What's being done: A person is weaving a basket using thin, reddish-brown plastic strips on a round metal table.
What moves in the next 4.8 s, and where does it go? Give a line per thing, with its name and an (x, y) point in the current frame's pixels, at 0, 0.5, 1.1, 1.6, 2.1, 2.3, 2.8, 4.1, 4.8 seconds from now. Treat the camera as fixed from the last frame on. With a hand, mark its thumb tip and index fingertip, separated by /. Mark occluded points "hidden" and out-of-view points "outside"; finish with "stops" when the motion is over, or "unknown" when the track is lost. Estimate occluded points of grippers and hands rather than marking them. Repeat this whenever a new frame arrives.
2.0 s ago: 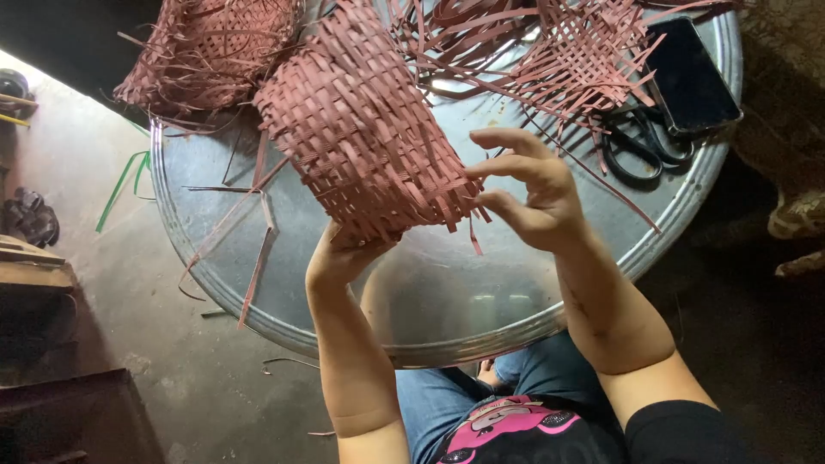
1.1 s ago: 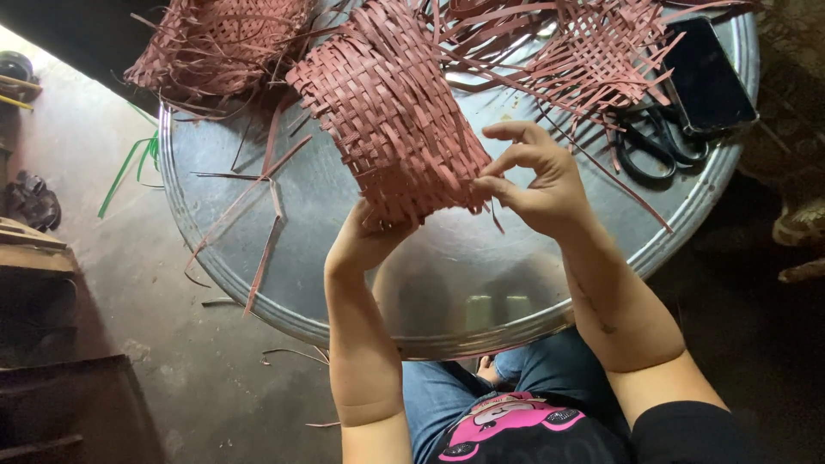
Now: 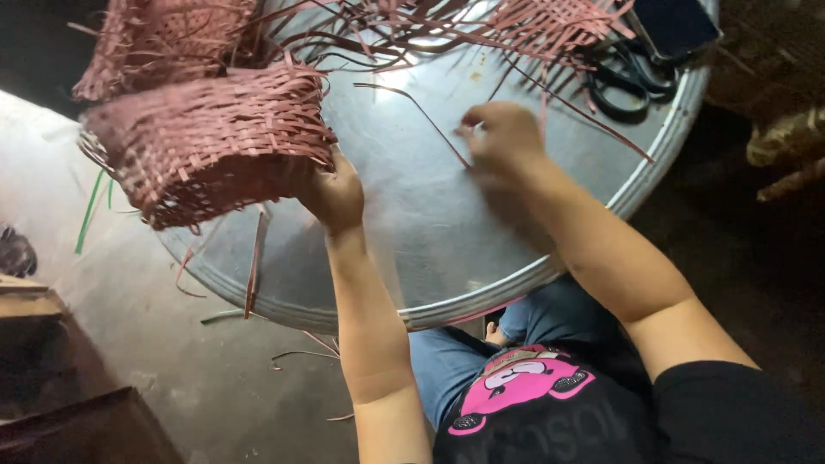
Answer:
reddish-brown woven basket: (206, 142) (243, 71) (400, 90) (425, 70) (443, 71) (344, 103) (286, 110) (291, 101) (291, 101)
bunch of reddish-brown plastic strips: (260, 226) (260, 226) (260, 226) (260, 226) (260, 226) (256, 216) (263, 221) (397, 120) (443, 118)
left hand: (328, 138)/(313, 128) (356, 157)/(349, 131) (401, 183)/(409, 177) (403, 174)/(407, 111) (260, 240)/(234, 230) (267, 249)/(248, 239) (260, 243)/(258, 239) (407, 149)/(403, 140) (438, 151)/(444, 154)
right hand: (459, 130)/(462, 126) (452, 140)/(445, 125) (524, 79)/(447, 66) (464, 111)/(446, 92) (448, 82)/(457, 118) (345, 112)/(346, 132) (298, 112)/(317, 140) (430, 115)/(419, 102) (437, 83)/(457, 110)

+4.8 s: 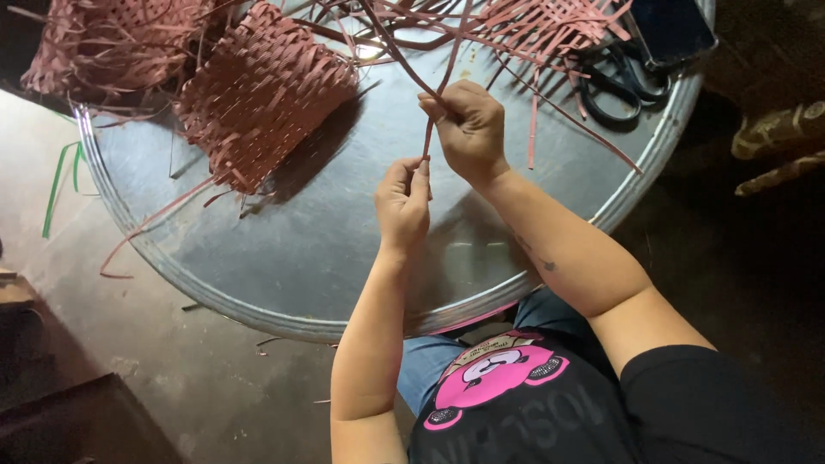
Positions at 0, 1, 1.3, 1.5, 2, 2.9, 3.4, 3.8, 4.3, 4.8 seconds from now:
bunch of reddish-brown plastic strips: (429, 129) (391, 119) (382, 119) (391, 119) (424, 129) (383, 134) (375, 130) (374, 132) (382, 124) (373, 144)
thin reddish-brown plastic strip: (586, 131) (534, 73) (484, 115) (436, 98) (435, 125) hidden hidden hidden hidden hidden
long reddish-brown plastic strip: (157, 214) (157, 214) (157, 214) (157, 214) (157, 214) (157, 214) (127, 237) (163, 226) (221, 217) (400, 123)
left hand: (424, 164)/(430, 167) (399, 161)/(407, 157) (397, 158)/(402, 163) (407, 155)/(407, 154) (428, 166)/(432, 155) (396, 155)/(404, 150) (384, 162)/(394, 156) (379, 161)/(390, 155) (397, 156)/(399, 149) (397, 165)/(395, 158)
right hand: (423, 97)/(445, 126) (514, 85)/(517, 78) (468, 99)/(470, 94) (437, 100)/(432, 94) (434, 92)/(437, 97) (400, 112)/(408, 84) (182, 209)/(172, 202) (202, 212)/(196, 226) (210, 221)/(170, 185) (428, 176)/(418, 168)

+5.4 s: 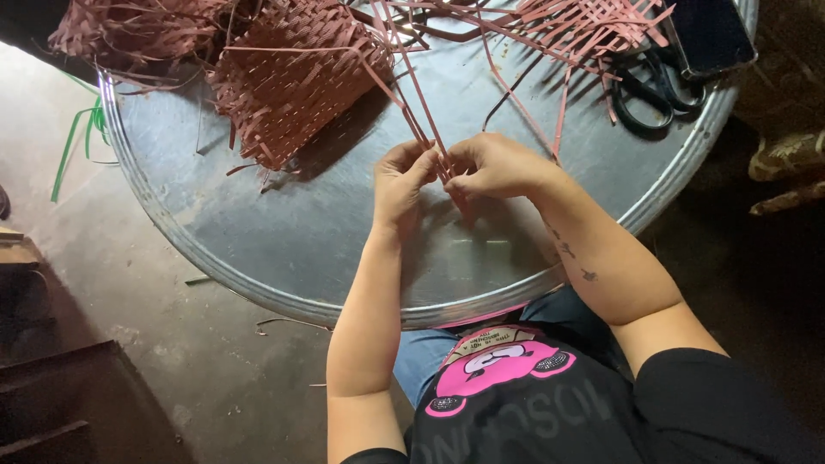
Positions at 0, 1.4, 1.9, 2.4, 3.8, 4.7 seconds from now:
reddish-brown woven basket: (299, 80) (255, 96) (324, 62) (412, 17) stops
bunch of reddish-brown plastic strips: (415, 126) (352, 134) (363, 128) (340, 140) (397, 124) (311, 128)
left hand: (442, 147)/(437, 140) (390, 152)/(399, 143) (399, 149)/(413, 147) (379, 149)/(391, 142) (423, 137)/(429, 141) (330, 130)/(342, 125)
right hand: (456, 187)/(443, 183) (270, 101)/(246, 34) unknown

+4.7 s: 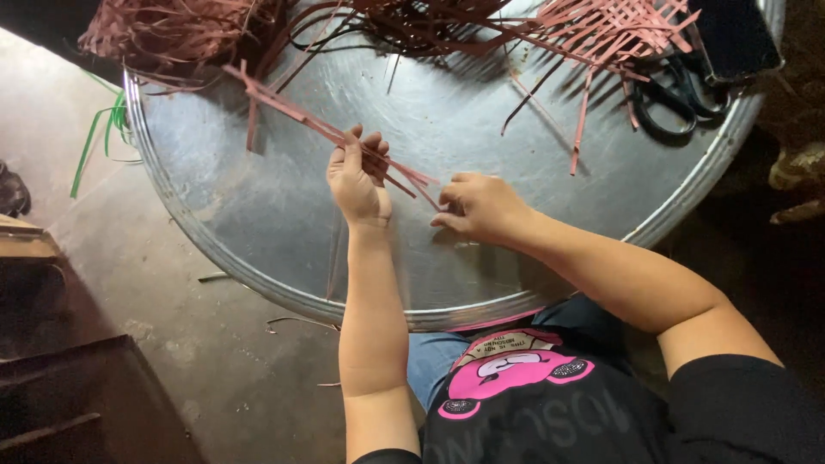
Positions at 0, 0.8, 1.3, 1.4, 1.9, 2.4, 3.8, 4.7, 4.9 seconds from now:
bunch of reddish-brown plastic strips: (329, 133) (393, 132) (432, 129) (436, 128) (421, 128) (435, 127) (404, 166) (421, 152) (421, 167)
bent reddish-brown plastic strip: hidden (525, 93) (531, 118) (535, 98) (440, 107) hidden hidden hidden hidden
left hand: (347, 135)/(359, 130) (413, 138)/(424, 138) (458, 151)/(465, 154) (461, 153)/(467, 152) (452, 144)/(456, 141) (460, 147)/(464, 142) (414, 181)/(370, 158) (467, 211)/(458, 185) (469, 219)/(449, 181)
right hand: (437, 219)/(447, 207) (535, 107)/(530, 108) (515, 118)/(514, 108) (514, 124)/(515, 115) (470, 181)/(475, 177) (460, 179)/(466, 181) (444, 206)/(441, 189) (458, 176)/(455, 166) (467, 186)/(465, 162)

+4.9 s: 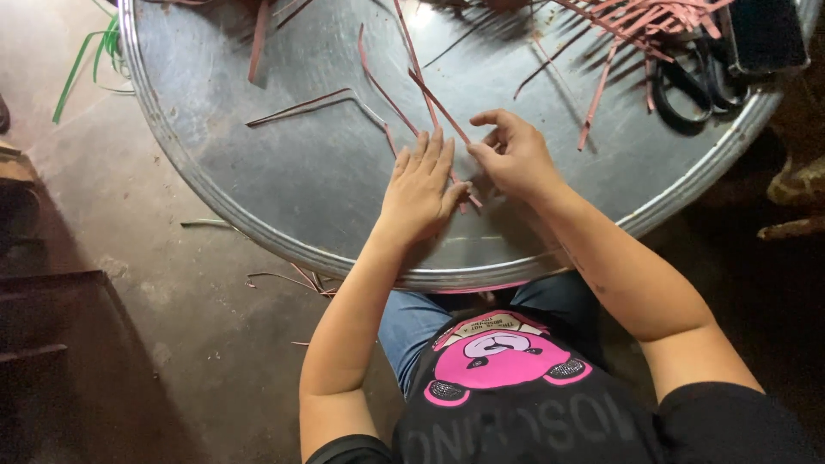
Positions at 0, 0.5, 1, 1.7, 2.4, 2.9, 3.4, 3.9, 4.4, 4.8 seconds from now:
bunch of reddish-brown plastic strips: (425, 122) (405, 128) (407, 110) (389, 42) (397, 81) (424, 121) (422, 113) (419, 124) (409, 123) (411, 114)
thin reddish-brown plastic strip: hidden hidden hidden outside (318, 24) (509, 22) (507, 59) (423, 121) (428, 112) (432, 106)
left hand: (467, 183)/(452, 142) (460, 188)/(451, 146) (460, 187)/(460, 152) (442, 202)/(449, 186) (463, 191)/(460, 167) (465, 193)/(463, 152) (466, 193)/(455, 159) (445, 174)/(438, 157) (490, 166)/(490, 129) (484, 158)/(480, 135)
right hand: (470, 148)/(471, 123) (463, 167)/(459, 148) (464, 162)/(461, 144) (294, 12)/(286, 13) (311, 99)/(305, 109) (612, 25)/(611, 29) (690, 5)/outside (501, 158)/(499, 146) (583, 69)/(590, 49) (589, 34)/(602, 22)

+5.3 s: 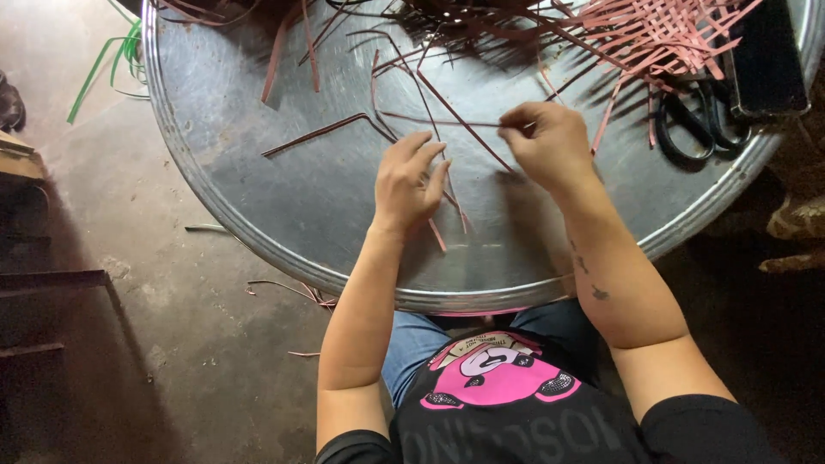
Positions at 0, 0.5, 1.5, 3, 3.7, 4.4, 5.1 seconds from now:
thin reddish-brown plastic strip: (438, 121) (418, 124) (369, 160) (450, 131) hidden hidden hidden
left hand: (448, 160)/(442, 146) (436, 203)/(426, 178) (403, 171)/(413, 150) (466, 196)/(468, 186) (466, 203)/(471, 189) (467, 211)/(476, 195) (468, 213)/(483, 193)
right hand: (505, 130)/(505, 115) (474, 166)/(472, 160) (450, 210)/(439, 198) (475, 163)/(475, 158) (464, 164)/(488, 148) (520, 122)/(533, 127) (463, 149)/(471, 149)

